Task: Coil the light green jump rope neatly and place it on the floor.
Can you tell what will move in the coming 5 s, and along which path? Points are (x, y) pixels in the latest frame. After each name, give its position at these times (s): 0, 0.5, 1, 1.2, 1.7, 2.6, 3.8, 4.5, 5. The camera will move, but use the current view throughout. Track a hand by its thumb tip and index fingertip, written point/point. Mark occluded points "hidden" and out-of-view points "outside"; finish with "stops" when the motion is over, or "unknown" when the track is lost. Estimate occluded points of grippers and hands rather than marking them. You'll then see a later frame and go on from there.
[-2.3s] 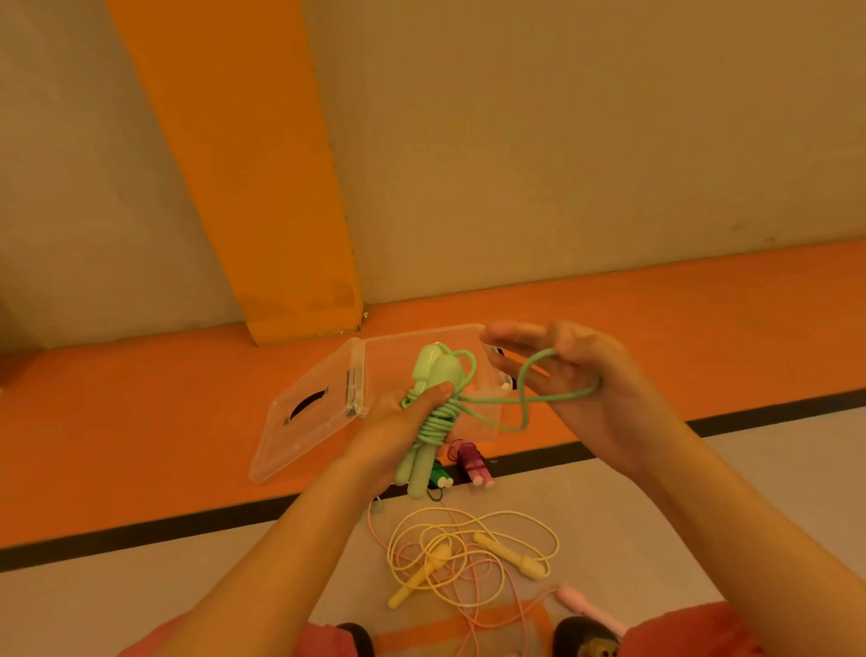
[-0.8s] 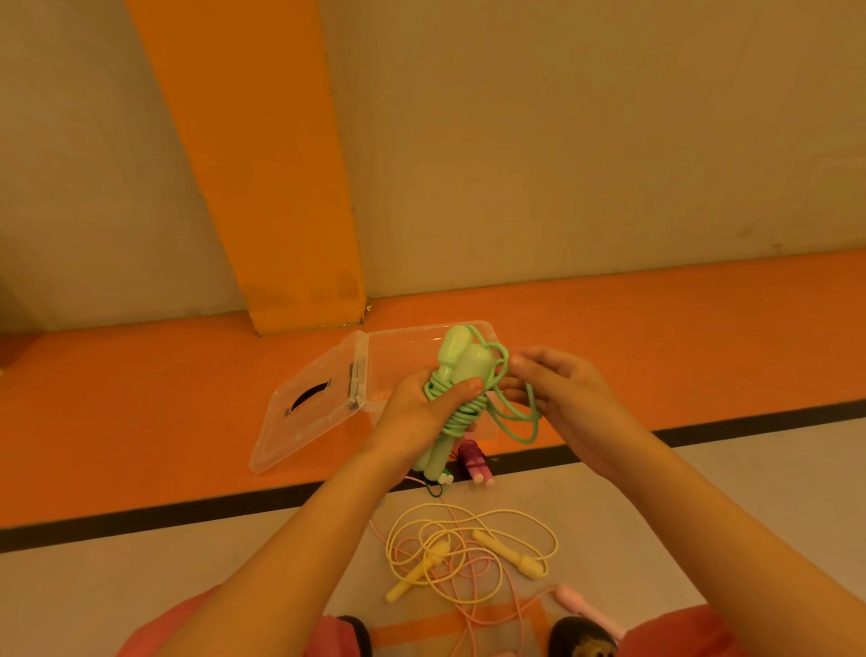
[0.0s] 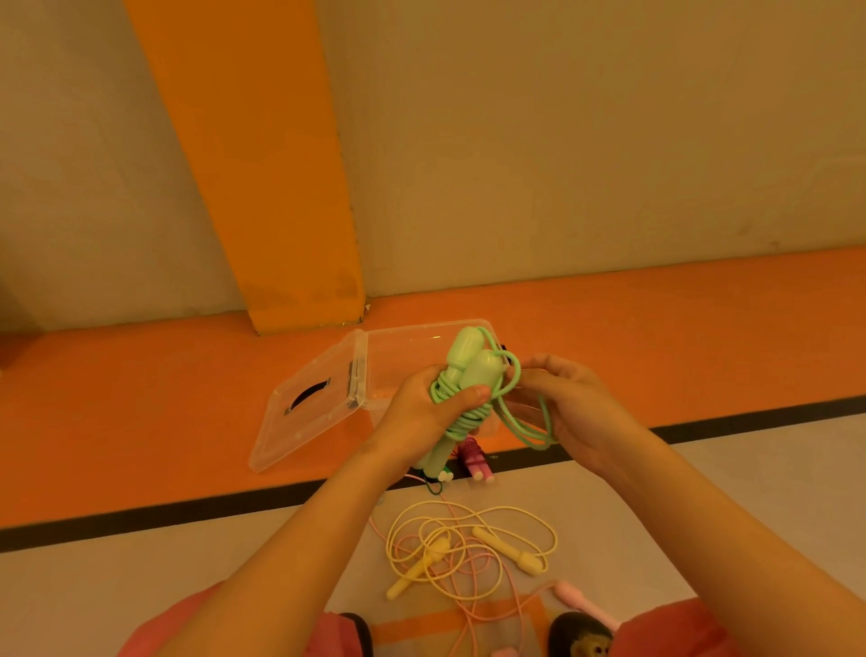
light green jump rope: (463, 394) (467, 406) (470, 421) (471, 425) (472, 426) (463, 418) (422, 415) (447, 407) (463, 407)
left hand: (485, 389)/(482, 383) (495, 401)/(490, 403) (495, 427)/(495, 409) (499, 431)/(498, 409) (500, 437)/(498, 412) (483, 391)/(481, 416) (441, 389)/(429, 410) (464, 372)/(462, 398) (482, 381)/(481, 402)
right hand: (502, 374)/(504, 367) (507, 364)/(500, 357) (509, 385)/(518, 371) (510, 391)/(518, 371) (513, 401)/(522, 379) (515, 376)/(514, 371) (518, 370)/(528, 364) (538, 339)/(535, 361) (503, 358)/(489, 375)

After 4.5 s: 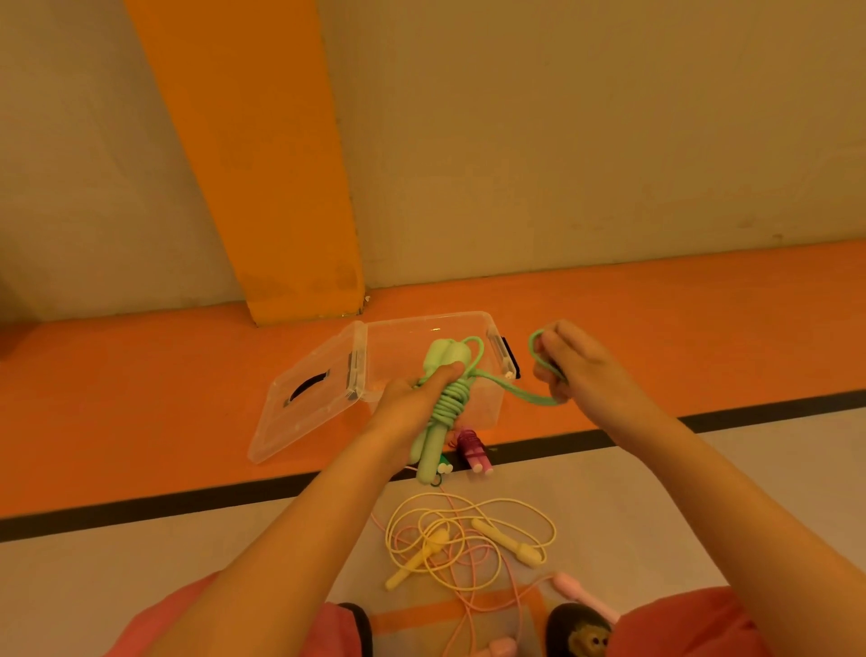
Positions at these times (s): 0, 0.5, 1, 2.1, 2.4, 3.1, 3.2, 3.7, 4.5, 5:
light green jump rope: (448, 400) (464, 400) (461, 395) (455, 416) (436, 414) (431, 384) (427, 381) (423, 374) (469, 375) (464, 379)
left hand: (465, 365)/(463, 390) (483, 373)/(482, 395) (480, 361)/(481, 389) (480, 393)/(471, 411) (457, 385)/(449, 408) (444, 365)/(438, 376) (437, 372)/(432, 382) (440, 361)/(430, 360) (472, 369)/(467, 342) (462, 373)/(465, 347)
right hand: (541, 332)/(538, 354) (506, 351)/(491, 367) (492, 345)/(485, 332) (536, 286)/(540, 280) (515, 310)/(520, 306) (470, 353)/(475, 380) (442, 389)/(446, 419) (468, 341)/(456, 365) (492, 340)/(495, 337) (474, 384)/(482, 352)

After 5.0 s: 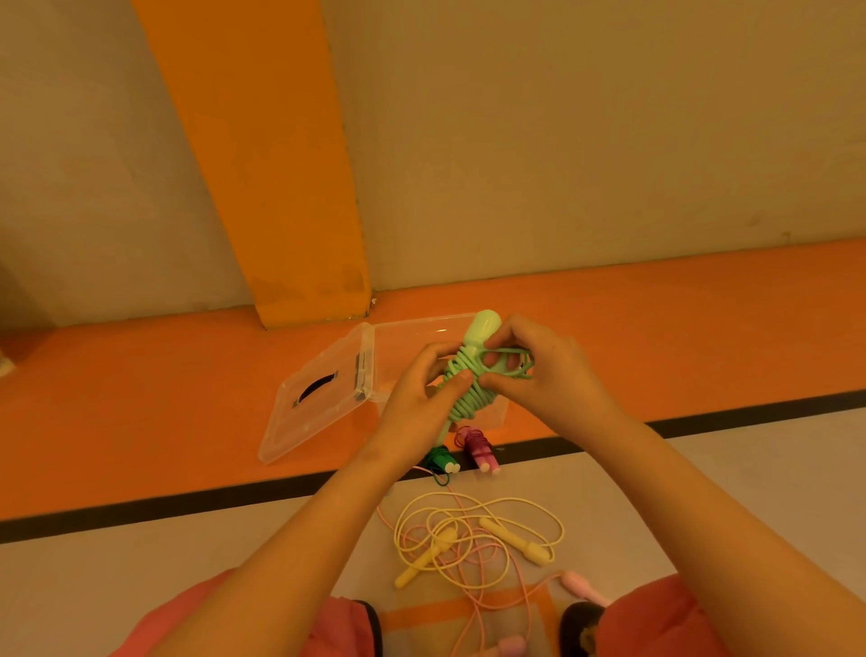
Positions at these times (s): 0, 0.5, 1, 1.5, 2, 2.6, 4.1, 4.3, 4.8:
light green jump rope: (471, 375) (467, 363) (455, 349) (466, 357) (468, 370) (452, 373) (471, 341) (469, 332) (469, 326)
left hand: (469, 369)/(472, 344) (470, 363)/(469, 336) (447, 324)/(442, 318) (458, 342)/(469, 336) (460, 356)/(475, 350) (446, 362)/(453, 358) (464, 335)/(459, 327) (469, 328)/(461, 322) (470, 314)/(456, 315)
right hand: (481, 379)/(488, 349) (483, 366)/(488, 343) (465, 349)/(472, 321) (490, 340)/(485, 330) (483, 359)/(483, 344) (464, 379)/(459, 350) (486, 337)/(487, 312) (481, 328)/(486, 304) (482, 317)/(491, 296)

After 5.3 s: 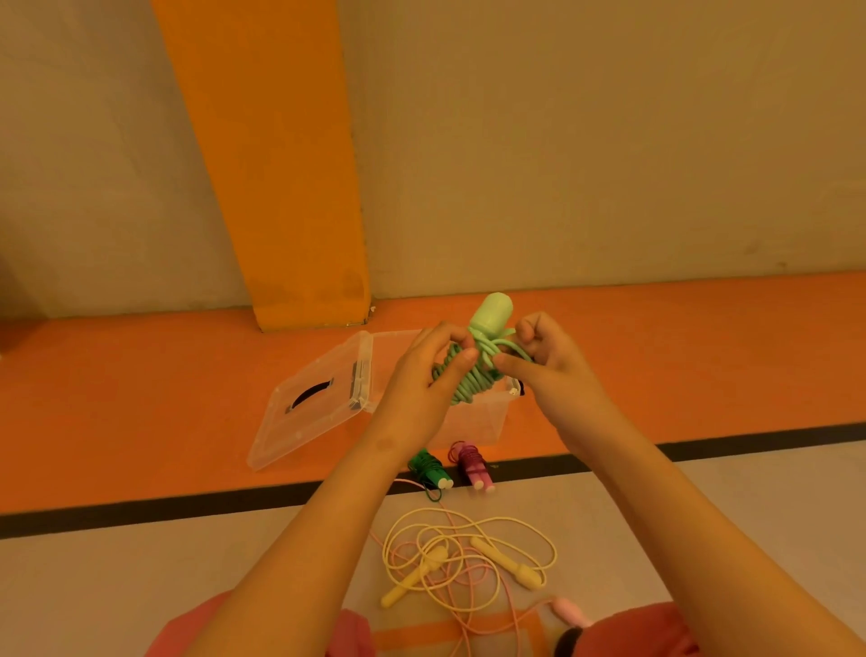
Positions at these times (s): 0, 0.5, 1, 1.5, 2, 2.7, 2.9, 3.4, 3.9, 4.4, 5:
light green jump rope: (478, 356) (486, 357) (486, 348) (458, 333) (419, 327) (430, 345) (428, 344) (468, 375) (492, 399) (498, 405) (501, 407)
left hand: (475, 349)/(478, 356) (474, 343)/(490, 348) (491, 345)/(488, 343) (457, 328)/(451, 318) (411, 321)/(413, 303) (421, 336)/(422, 316) (408, 331)/(421, 318) (465, 369)/(460, 347) (478, 384)/(492, 369) (481, 400)/(489, 386) (480, 397)/(488, 391)
right hand: (492, 357)/(522, 345) (481, 371)/(499, 349) (495, 346)/(511, 331) (486, 338)/(487, 333) (458, 344)/(454, 339) (452, 364)/(453, 357) (462, 359)/(467, 354) (506, 332)/(500, 341) (485, 342)/(492, 329) stops

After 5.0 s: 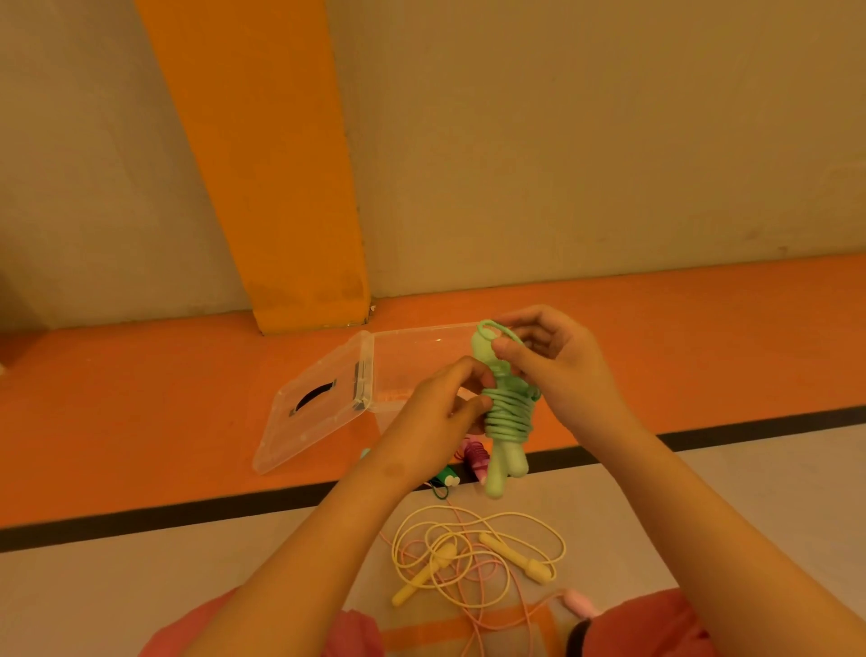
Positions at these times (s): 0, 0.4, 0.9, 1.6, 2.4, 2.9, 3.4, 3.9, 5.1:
light green jump rope: (506, 405) (493, 404) (483, 395) (488, 407) (503, 423) (500, 415) (502, 417) (488, 409) (495, 409)
left hand: (484, 395)/(492, 389) (475, 384)/(473, 390) (474, 379)/(464, 386) (481, 392)/(468, 398) (493, 390)/(488, 374) (489, 382)/(486, 380) (498, 383)/(477, 374) (473, 373)/(458, 382) (473, 386)/(467, 384)
right hand: (493, 341)/(493, 325) (502, 366)/(492, 359) (490, 362)/(488, 347) (483, 371)/(477, 358) (498, 376)/(494, 371) (490, 366)/(487, 361) (491, 355)/(482, 356) (477, 387)/(475, 354) (476, 369)/(478, 350)

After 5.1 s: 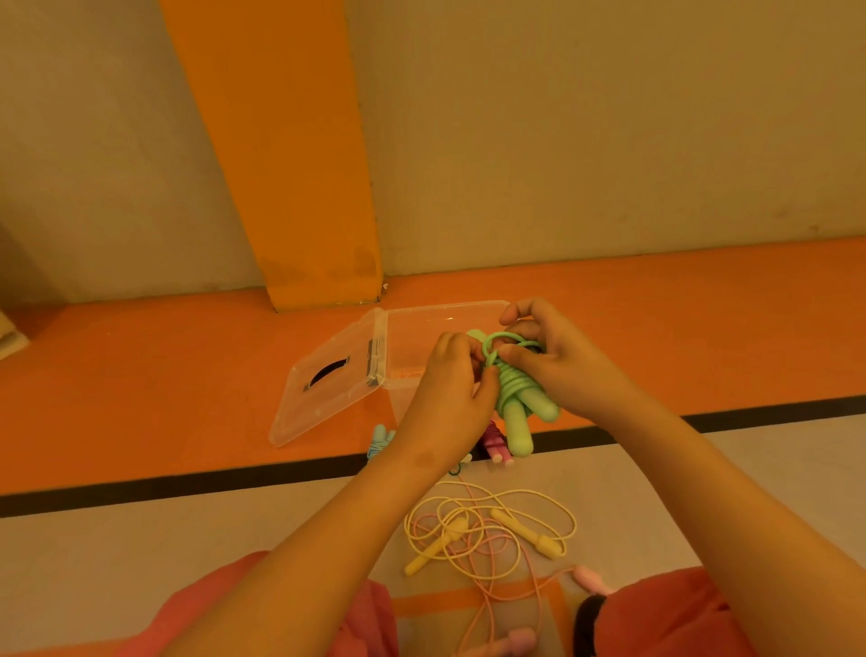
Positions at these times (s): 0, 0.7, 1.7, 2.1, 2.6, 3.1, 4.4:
light green jump rope: (516, 385) (487, 353) (485, 356) (498, 352) (503, 332) (512, 305) (531, 319)
left hand: (493, 361)/(487, 359) (477, 322)/(491, 322) (473, 320)/(482, 329) (494, 344)/(495, 329) (476, 326)/(478, 334) (494, 340)/(474, 359) (521, 359)/(507, 386)
right hand: (496, 344)/(499, 324) (482, 323)/(483, 305) (499, 321)/(479, 325) (505, 323)/(493, 322) (488, 319)/(518, 301) (490, 319)/(518, 303) (522, 309)/(528, 316)

